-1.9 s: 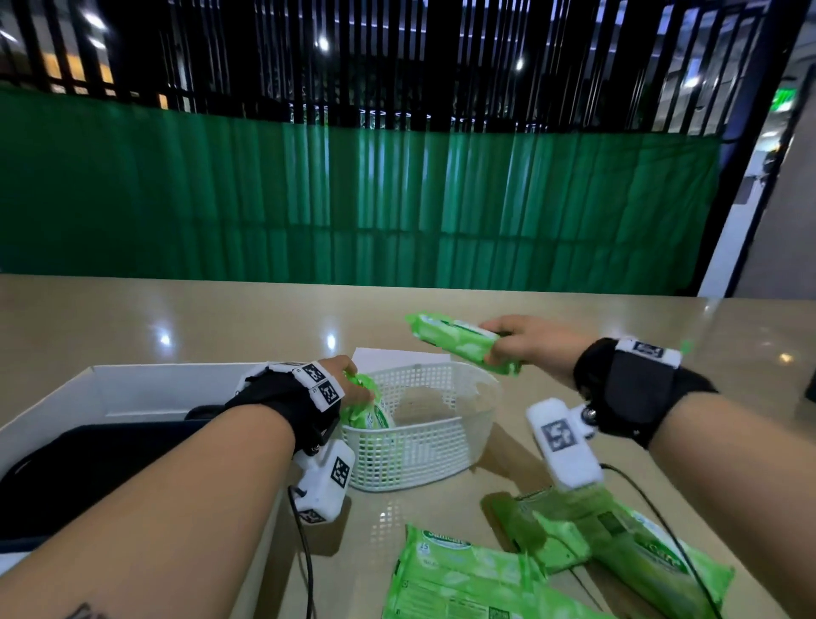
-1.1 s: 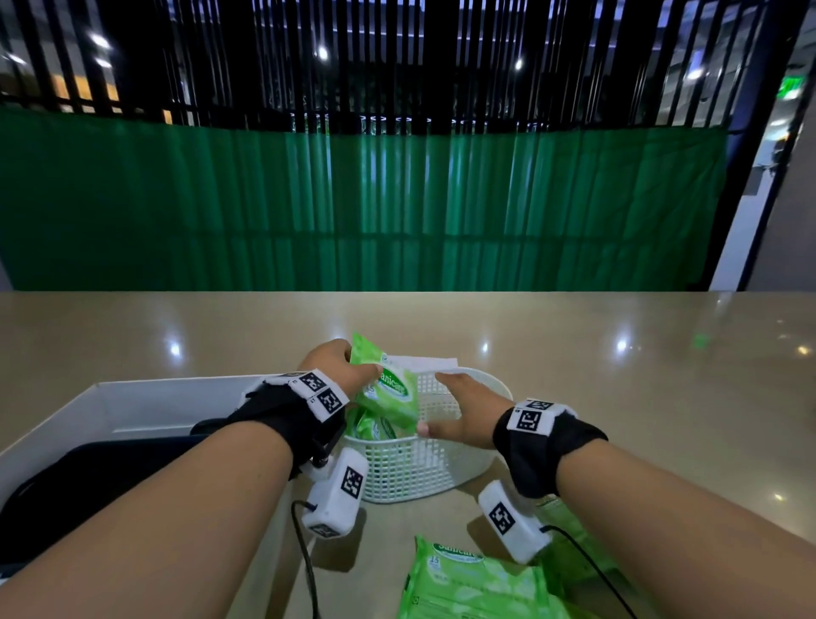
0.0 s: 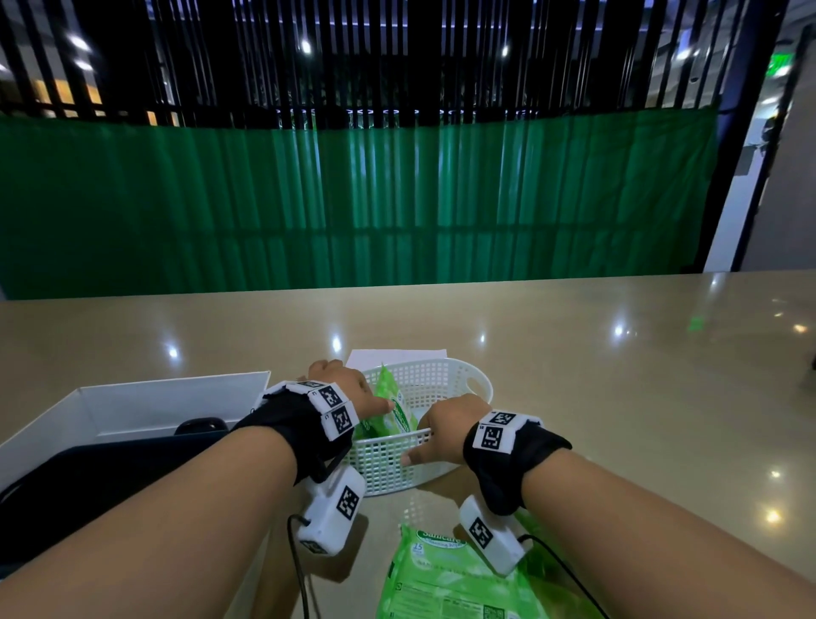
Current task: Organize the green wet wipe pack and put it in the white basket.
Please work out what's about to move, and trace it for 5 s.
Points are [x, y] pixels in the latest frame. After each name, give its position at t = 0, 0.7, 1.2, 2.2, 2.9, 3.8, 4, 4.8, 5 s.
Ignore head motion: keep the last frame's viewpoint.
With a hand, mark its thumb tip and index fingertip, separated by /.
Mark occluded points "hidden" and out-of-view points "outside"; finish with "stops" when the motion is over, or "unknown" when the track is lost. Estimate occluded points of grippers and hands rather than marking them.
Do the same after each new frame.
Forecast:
green wet wipe pack: [391, 405] [398, 403] [377, 415] [363, 418] [358, 416] [359, 422] stops
green wet wipe pack: [456, 581] [456, 581] [456, 581] [456, 581] [456, 581] [444, 598] [442, 596] [453, 411] [445, 368]
white perforated basket: [414, 424] [413, 423] [411, 424] [406, 413] [403, 443] [399, 452] stops
left hand: [390, 401]/[366, 404] [389, 403]/[387, 369] [380, 392]/[337, 363] [360, 404]/[346, 375] [364, 430]/[339, 392] [374, 410]/[342, 385] [365, 397]/[339, 388] [363, 392]/[336, 386] [363, 388]/[338, 385]
right hand: [399, 458]/[439, 447] [399, 458]/[440, 449] [397, 457]/[438, 450] [389, 464]/[391, 454] [387, 479]/[423, 461] outside/[471, 558] outside/[475, 554] [477, 408]/[473, 366] [453, 350]/[471, 321]

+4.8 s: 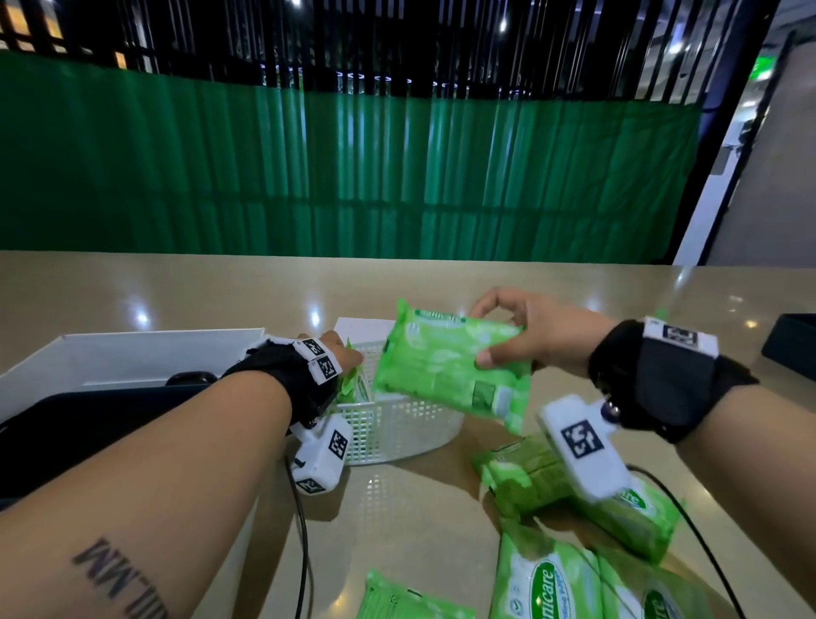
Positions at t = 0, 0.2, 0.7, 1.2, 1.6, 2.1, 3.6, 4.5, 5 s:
green wet wipe pack: [453, 364] [443, 327] [384, 377] [367, 378] [365, 379] [364, 378] [365, 381] [363, 379] [375, 385]
green wet wipe pack: [525, 475] [525, 475] [525, 475] [525, 475] [525, 475] [530, 469] [384, 373] [418, 385] [418, 385]
green wet wipe pack: [631, 513] [631, 513] [631, 513] [631, 513] [631, 513] [631, 513] hidden [601, 498] [577, 461]
left hand: [355, 353]/[328, 347] [356, 349]/[329, 347] [349, 349]/[332, 349] [382, 357]/[336, 349] [376, 361]/[333, 349] [379, 362]/[334, 354] [375, 358]/[332, 346] [377, 361]/[334, 351] [392, 379]/[364, 351]
right hand: [471, 365]/[469, 327] [449, 313]/[467, 286] [365, 351]/[393, 376] [384, 359]/[385, 377] [528, 384]/[543, 397] [526, 463]/[572, 467] [379, 356]/[403, 345] [589, 518]/[576, 441] [563, 487]/[532, 400]

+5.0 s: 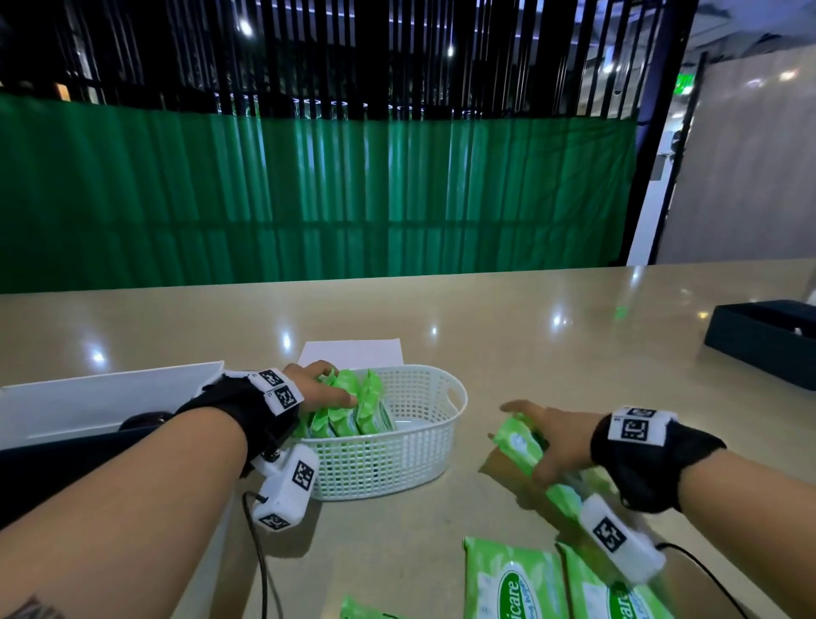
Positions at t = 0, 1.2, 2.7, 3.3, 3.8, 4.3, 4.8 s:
green wet wipe pack: [343, 408] [356, 418] hidden hidden hidden hidden hidden
green wet wipe pack: [538, 465] [406, 413] [414, 414] stops
green wet wipe pack: [615, 592] [615, 592] outside [650, 597] [653, 533] [563, 570] [549, 563]
green wet wipe pack: [513, 585] [513, 585] outside outside [524, 574] [503, 595] [516, 587]
left hand: [358, 401]/[330, 375] [373, 403]/[347, 379] [510, 578]/[457, 544] outside/[505, 603] outside/[488, 524] outside/[435, 583] [509, 535]/[465, 500]
right hand: [529, 491]/[496, 408] [399, 419]/[404, 369] outside/[581, 548] outside/[642, 546] [665, 556]/[669, 505] [579, 606]/[557, 513] outside/[528, 513]

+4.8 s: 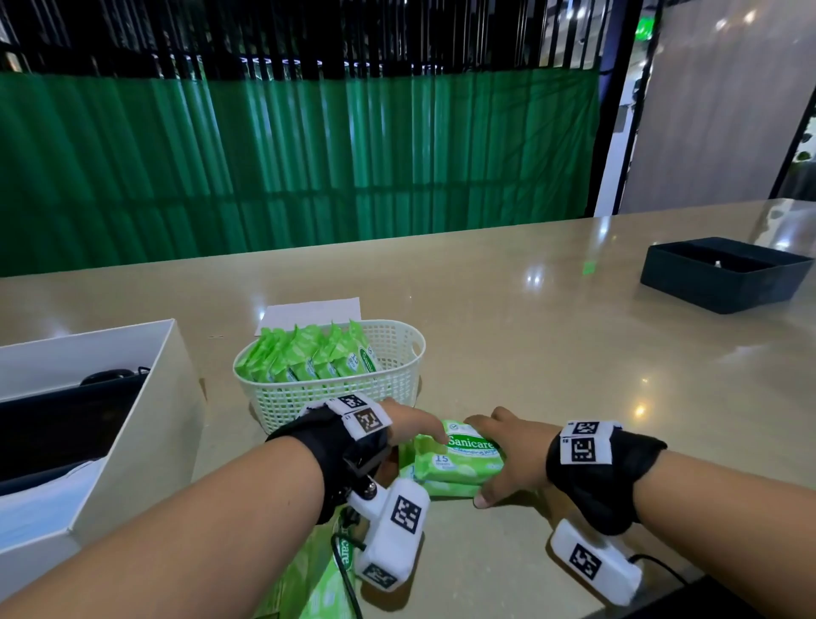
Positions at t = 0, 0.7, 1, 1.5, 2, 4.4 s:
green wet wipe pack: [456, 451] [441, 336] [364, 274] [381, 332] [388, 343] [380, 362]
green wet wipe pack: [446, 484] [434, 373] [355, 308] [371, 356] hidden [359, 358]
green wet wipe pack: [312, 577] [312, 577] [312, 577] [312, 577] [312, 577] [319, 595]
white perforated basket: [331, 378] [331, 378] [331, 378] [331, 378] [331, 378] [336, 401]
left hand: [437, 441]/[405, 422] [439, 351]/[398, 297] [358, 290]/[335, 230] [374, 350]/[365, 298] [376, 347]/[388, 312] [347, 551]/[324, 477]
right hand: [473, 506]/[458, 427] [484, 344]/[481, 338] [435, 337]/[435, 318] [406, 352]/[405, 322] [406, 351]/[402, 325] [371, 405]/[398, 398]

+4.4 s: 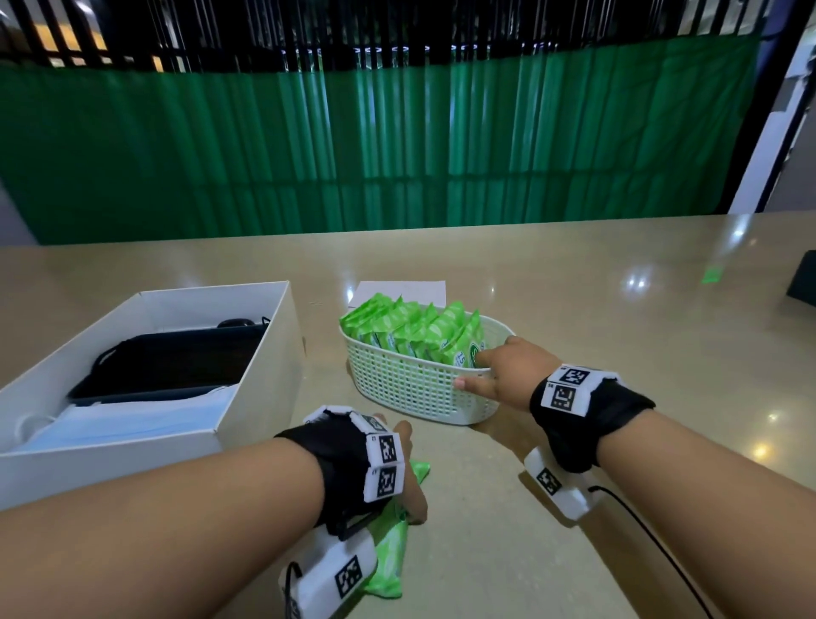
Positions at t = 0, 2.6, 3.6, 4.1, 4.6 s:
white perforated basket: [423, 368] [435, 374] [440, 384] [447, 386] [432, 380]
left hand: [418, 509]/[401, 439] [392, 308]/[372, 308] [436, 330]/[404, 309] [454, 350]/[439, 313] [416, 322]/[400, 302]
right hand: [452, 380]/[479, 379] [472, 351]/[494, 345] [476, 334]/[483, 316] [464, 346]/[461, 319] [466, 402]/[456, 326]

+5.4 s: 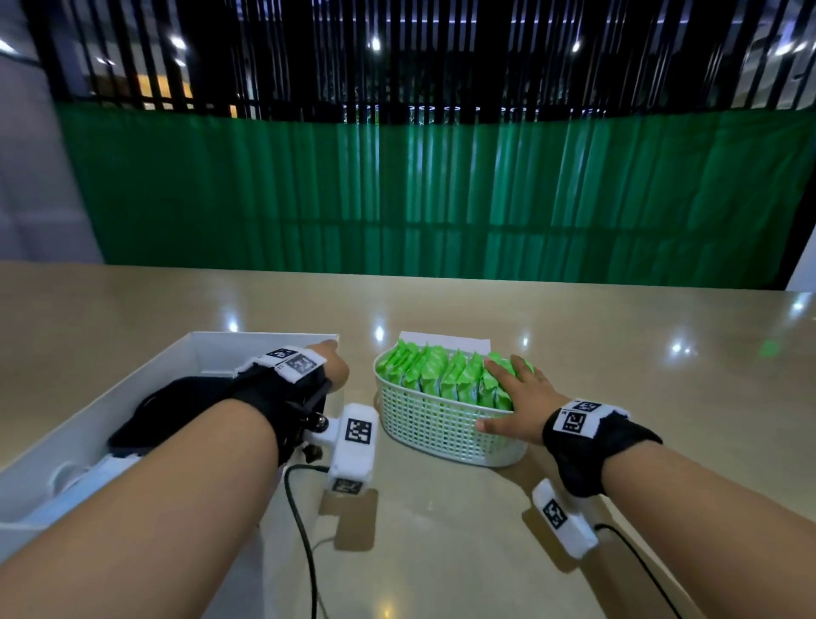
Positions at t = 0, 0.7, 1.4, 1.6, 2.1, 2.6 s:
white perforated basket: [453, 408] [371, 373] [348, 365] [334, 358] [310, 340] [310, 340]
left hand: [330, 364]/[325, 344] [332, 383]/[334, 351] [340, 379]/[339, 343] [337, 380]/[338, 344] [339, 386]/[338, 344] [361, 369]/[359, 357]
right hand: [472, 424]/[487, 355] [394, 391]/[407, 322] [388, 347]/[401, 340] [372, 345]/[389, 335] [366, 370]/[372, 358] [392, 426]/[382, 416]

